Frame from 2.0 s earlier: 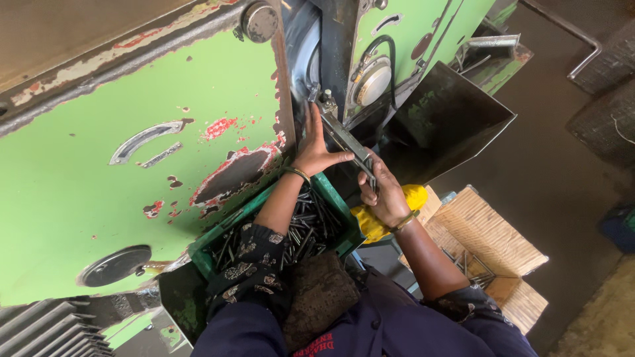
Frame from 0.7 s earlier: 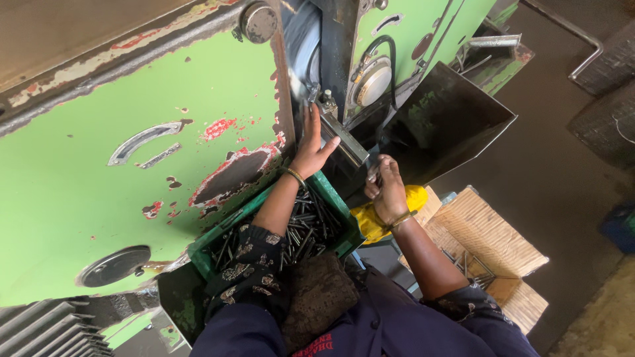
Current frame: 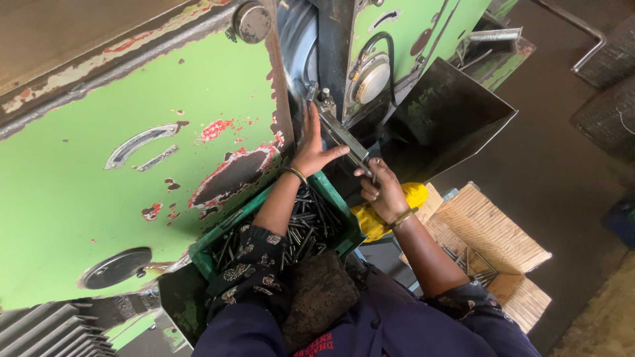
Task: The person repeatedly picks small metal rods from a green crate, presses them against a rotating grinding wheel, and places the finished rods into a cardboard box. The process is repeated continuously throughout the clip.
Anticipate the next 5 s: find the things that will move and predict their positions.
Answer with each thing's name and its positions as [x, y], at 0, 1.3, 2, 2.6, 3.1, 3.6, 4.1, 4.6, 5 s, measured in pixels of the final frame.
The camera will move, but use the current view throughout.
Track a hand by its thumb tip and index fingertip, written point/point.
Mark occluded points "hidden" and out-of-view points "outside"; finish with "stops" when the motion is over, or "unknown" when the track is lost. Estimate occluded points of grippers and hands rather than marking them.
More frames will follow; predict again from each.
small bunch of metal rods: [371, 176] [379, 161] [363, 168] hidden hidden hidden hidden hidden hidden
left hand: [346, 149]/[309, 102] [337, 136]/[309, 102] [347, 151]/[308, 101] [349, 156]/[308, 103] [338, 137]/[309, 102] [332, 133]/[310, 102] [321, 122]/[309, 102] [314, 114]/[312, 102] [309, 110]/[309, 104]
right hand: [375, 162]/[372, 165] [387, 158]/[378, 150] [381, 161]/[369, 145] [385, 156]/[365, 148] stops

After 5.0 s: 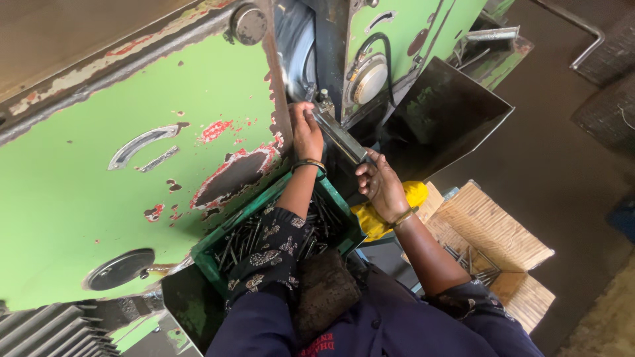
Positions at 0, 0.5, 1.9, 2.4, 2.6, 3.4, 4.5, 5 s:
large bunch of metal rods: hidden hidden [450, 270] [451, 270] [450, 270] [451, 269] [461, 263] [464, 274]
left hand: [309, 111]/[309, 104] [336, 113]/[335, 104] [458, 226]/[476, 221] [462, 242]/[478, 239] [462, 243]/[480, 241] [460, 244]/[473, 242] [458, 240]/[473, 237] [451, 235]/[471, 230]
right hand: [384, 155]/[363, 150] [384, 169]/[370, 156] [441, 267]/[466, 248] [442, 284]/[454, 244] [442, 285]/[454, 244] [443, 286]/[450, 247] [451, 261]/[458, 248] [456, 258]/[450, 256]

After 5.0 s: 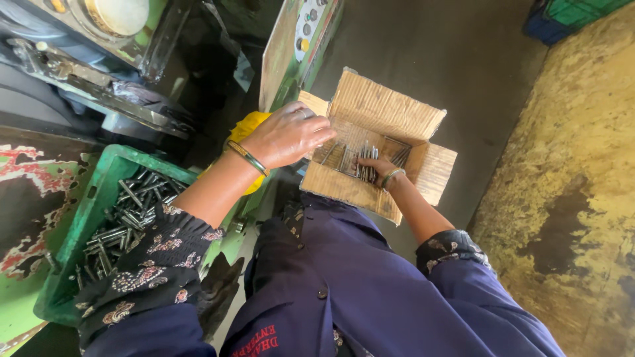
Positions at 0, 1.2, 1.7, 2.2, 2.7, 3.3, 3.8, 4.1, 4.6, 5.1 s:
large bunch of metal rods: [368, 164] [262, 129] [211, 112] [217, 117] [228, 101] [215, 113] [226, 103] [224, 106] [206, 114] [216, 111]
left hand: [313, 149]/[331, 135] [97, 67]/[40, 43] [144, 93]/[49, 50] [138, 87]/[55, 51] [139, 87]/[57, 51] [165, 101]/[60, 53] [169, 106]/[60, 55] [138, 86]/[56, 48] [164, 95]/[60, 50] [140, 82]/[66, 47]
right hand: [354, 154]/[349, 153] [250, 124]/[235, 117] [191, 105]/[186, 101] [196, 101]/[194, 102] [215, 88]/[211, 88] [196, 95]/[193, 102] [215, 90]/[213, 90] [207, 84]/[206, 91] [195, 112]/[179, 89] [201, 95]/[198, 100]

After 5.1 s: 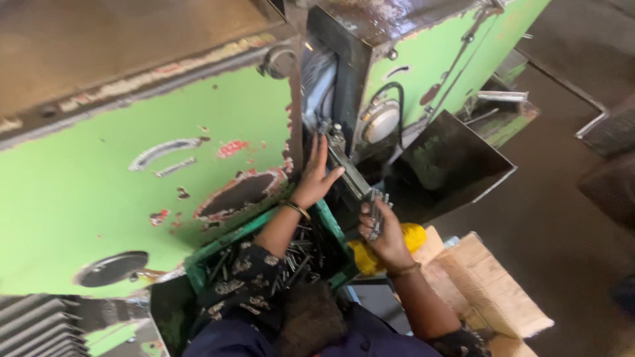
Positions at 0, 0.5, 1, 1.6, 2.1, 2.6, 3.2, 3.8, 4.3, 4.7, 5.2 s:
left hand: [344, 171]/[321, 133] [354, 185]/[323, 136] [342, 170]/[324, 139] [344, 178]/[320, 140] [350, 195]/[317, 137] [341, 177]/[320, 140] [349, 192]/[319, 138] [343, 181]/[318, 139] [344, 182]/[319, 140] [339, 175]/[320, 140] [350, 196]/[317, 138]
right hand: [378, 200]/[372, 201] [387, 199]/[380, 190] [380, 203]/[378, 206] [377, 204]/[371, 203] [381, 202]/[374, 193] [382, 204]/[382, 204] [372, 208]/[368, 209] [380, 206]/[378, 198] [386, 201]/[379, 196] [383, 202]/[376, 203] [376, 207]/[366, 191]

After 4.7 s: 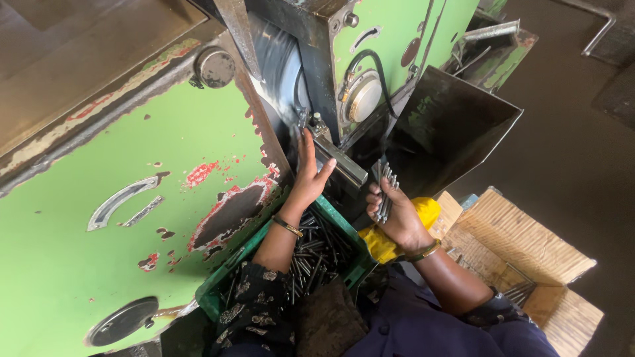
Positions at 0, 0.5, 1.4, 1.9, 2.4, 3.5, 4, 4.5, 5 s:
left hand: [334, 161]/[305, 129] [351, 181]/[301, 128] [345, 173]/[303, 128] [334, 161]/[305, 129] [349, 180]/[302, 128] [349, 177]/[303, 127] [332, 157]/[305, 128] [352, 183]/[302, 128] [335, 159]/[304, 127]
right hand: [387, 179]/[380, 181] [380, 187]/[366, 171] [392, 177]/[379, 171] [388, 178]/[378, 176] [377, 194]/[364, 170] [394, 179]/[385, 172] [388, 185]/[380, 165] [382, 187]/[369, 172] [385, 184]/[387, 168]

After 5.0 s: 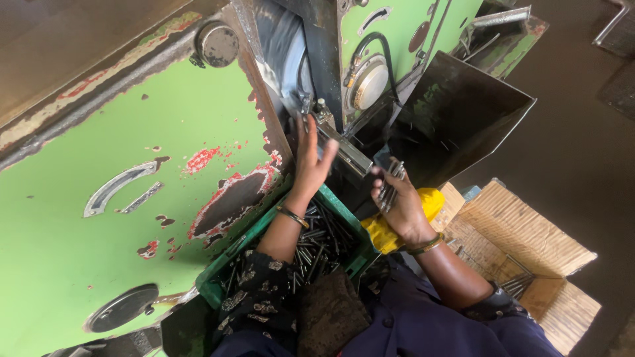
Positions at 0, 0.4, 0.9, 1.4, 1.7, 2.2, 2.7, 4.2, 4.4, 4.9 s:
left hand: [338, 147]/[307, 114] [345, 155]/[309, 114] [335, 145]/[308, 115] [355, 170]/[307, 113] [355, 170]/[306, 114] [344, 155]/[308, 114] [354, 164]/[310, 113] [357, 165]/[310, 114] [352, 152]/[313, 111] [340, 143]/[314, 113]
right hand: [389, 173]/[391, 157] [398, 170]/[395, 161] [398, 169]/[386, 163] [391, 183]/[374, 160] [386, 176]/[372, 160] [385, 174]/[373, 161] [400, 165]/[392, 153] [397, 167]/[395, 159] [401, 164]/[393, 162] [396, 174]/[381, 155]

